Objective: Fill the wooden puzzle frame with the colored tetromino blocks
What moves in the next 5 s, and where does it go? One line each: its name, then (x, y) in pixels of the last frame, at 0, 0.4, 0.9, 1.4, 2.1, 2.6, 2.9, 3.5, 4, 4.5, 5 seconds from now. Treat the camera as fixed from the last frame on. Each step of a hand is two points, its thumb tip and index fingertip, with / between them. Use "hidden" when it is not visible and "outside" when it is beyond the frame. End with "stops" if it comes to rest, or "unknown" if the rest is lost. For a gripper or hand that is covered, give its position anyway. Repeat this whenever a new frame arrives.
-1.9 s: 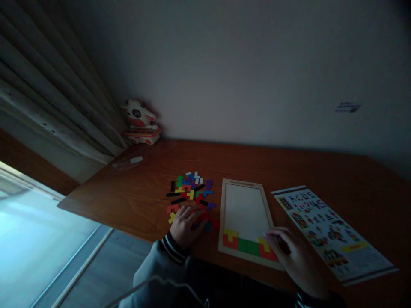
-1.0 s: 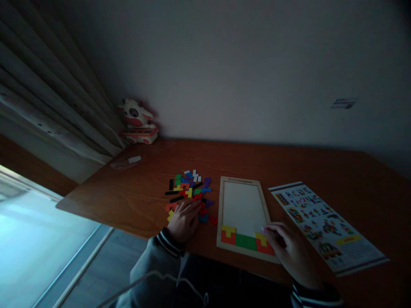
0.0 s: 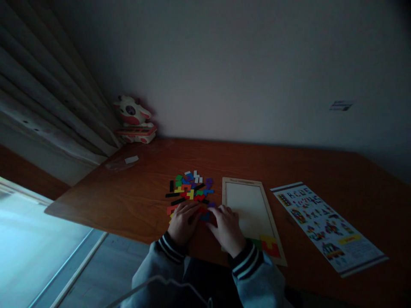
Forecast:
blue L-shaped block: (205, 217) (207, 218) (213, 212) (259, 216) (250, 225) (205, 209) (198, 210) stops
red zigzag block: hidden hidden hidden (208, 215) (220, 220) (201, 215) (201, 214) (208, 214) (215, 215) (244, 232) (242, 228)
red zigzag block: hidden hidden hidden hidden hidden hidden (203, 220) (208, 240) (236, 246) (257, 227) (253, 230)
left hand: (200, 213)/(203, 207) (198, 212)/(201, 205) (198, 212)/(199, 206) (203, 215)/(203, 212) (218, 216)/(218, 215) (196, 208)/(194, 208) (196, 209)/(196, 208) (196, 210)/(200, 203) (215, 217)/(216, 215) (243, 228)/(243, 225) (246, 241)/(248, 235)
right hand: (209, 223)/(209, 210) (210, 223)/(209, 215) (210, 213)/(208, 207) (261, 223)/(259, 215) (254, 226)/(253, 221) (211, 218)/(210, 212) (211, 223)/(209, 218) (200, 260)/(204, 243) (238, 250)/(234, 243) (264, 226)/(260, 222) (260, 228)/(254, 224)

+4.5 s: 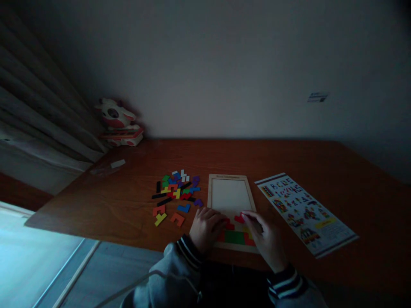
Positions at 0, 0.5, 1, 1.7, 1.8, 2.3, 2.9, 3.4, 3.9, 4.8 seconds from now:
left hand: (226, 222)/(227, 220) (229, 234)/(231, 229) (230, 237)/(233, 231) (210, 223)/(214, 218) (201, 219)/(206, 215) (196, 229)/(200, 221) (190, 223)/(193, 214) (172, 211)/(175, 203) (188, 180)/(191, 178) (190, 182)/(191, 180)

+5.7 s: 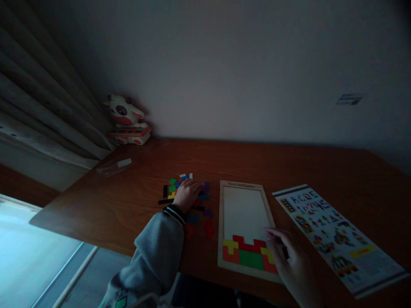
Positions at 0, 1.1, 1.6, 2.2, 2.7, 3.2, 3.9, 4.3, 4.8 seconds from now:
orange U-shaped block: (189, 230) (189, 230) (187, 243) (256, 248) (264, 232) (259, 229) stops
left hand: (200, 188)/(204, 187) (181, 217)/(182, 212) (181, 220)/(186, 218) (228, 232)/(232, 232) (253, 259)/(251, 245) (251, 264)/(251, 246) (251, 264)/(250, 248) (251, 264)/(250, 247) (228, 241)/(231, 230)
right hand: (269, 239)/(266, 233) (225, 251)/(219, 241) (186, 272)/(185, 254) (263, 268)/(258, 258) (272, 245)/(263, 231) (265, 244)/(258, 231) (262, 246)/(254, 238) stops

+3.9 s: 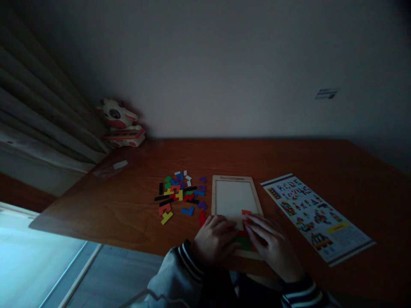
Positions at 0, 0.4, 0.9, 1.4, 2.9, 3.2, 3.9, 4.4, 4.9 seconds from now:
orange U-shaped block: (164, 209) (164, 209) (164, 209) (162, 210) (211, 209) (226, 209) (222, 212) (227, 210) (229, 212)
left hand: (240, 246)/(240, 232) (240, 246)/(239, 232) (219, 228)/(222, 218) (168, 209)/(161, 204) (214, 204)/(212, 208) (231, 206)/(226, 207) (221, 226)/(227, 219) (220, 229)/(232, 218) (224, 230)/(235, 222)

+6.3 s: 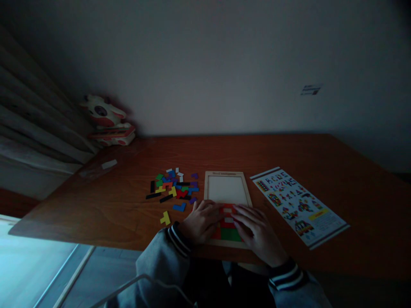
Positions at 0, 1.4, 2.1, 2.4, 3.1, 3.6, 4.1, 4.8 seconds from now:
small white block: (181, 179) (179, 179) (187, 180) (197, 190) (228, 218) stops
left hand: (216, 225)/(230, 216) (182, 178)/(179, 180) (188, 180)/(192, 179) (219, 201)/(224, 202) (222, 217)/(230, 211) (220, 224)/(230, 212) stops
right hand: (238, 223)/(231, 217) (248, 216)/(245, 209) (250, 215)/(246, 208) (250, 214)/(247, 208) (245, 217)/(242, 209) (235, 225)/(229, 213) (235, 224)/(229, 213) (239, 221)/(232, 211)

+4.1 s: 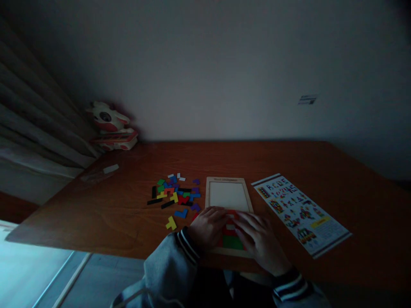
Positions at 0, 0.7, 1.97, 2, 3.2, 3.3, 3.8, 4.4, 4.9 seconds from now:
black straight block: (168, 204) (168, 204) (168, 204) (168, 204) (162, 208) (162, 208) (155, 209) (160, 208) (160, 210)
left hand: (223, 229)/(233, 219) (220, 229)/(232, 219) (175, 226)/(174, 216) (175, 226)/(174, 216) (167, 216)/(171, 209) (164, 216)/(169, 209) (161, 219)/(165, 209) (170, 228)/(170, 214) (178, 227)/(180, 216)
right hand: (238, 231)/(231, 219) (242, 228)/(234, 218) (253, 220)/(251, 215) (253, 221)/(251, 215) (255, 221)/(253, 215) (255, 221)/(253, 215) (251, 223)/(250, 217) stops

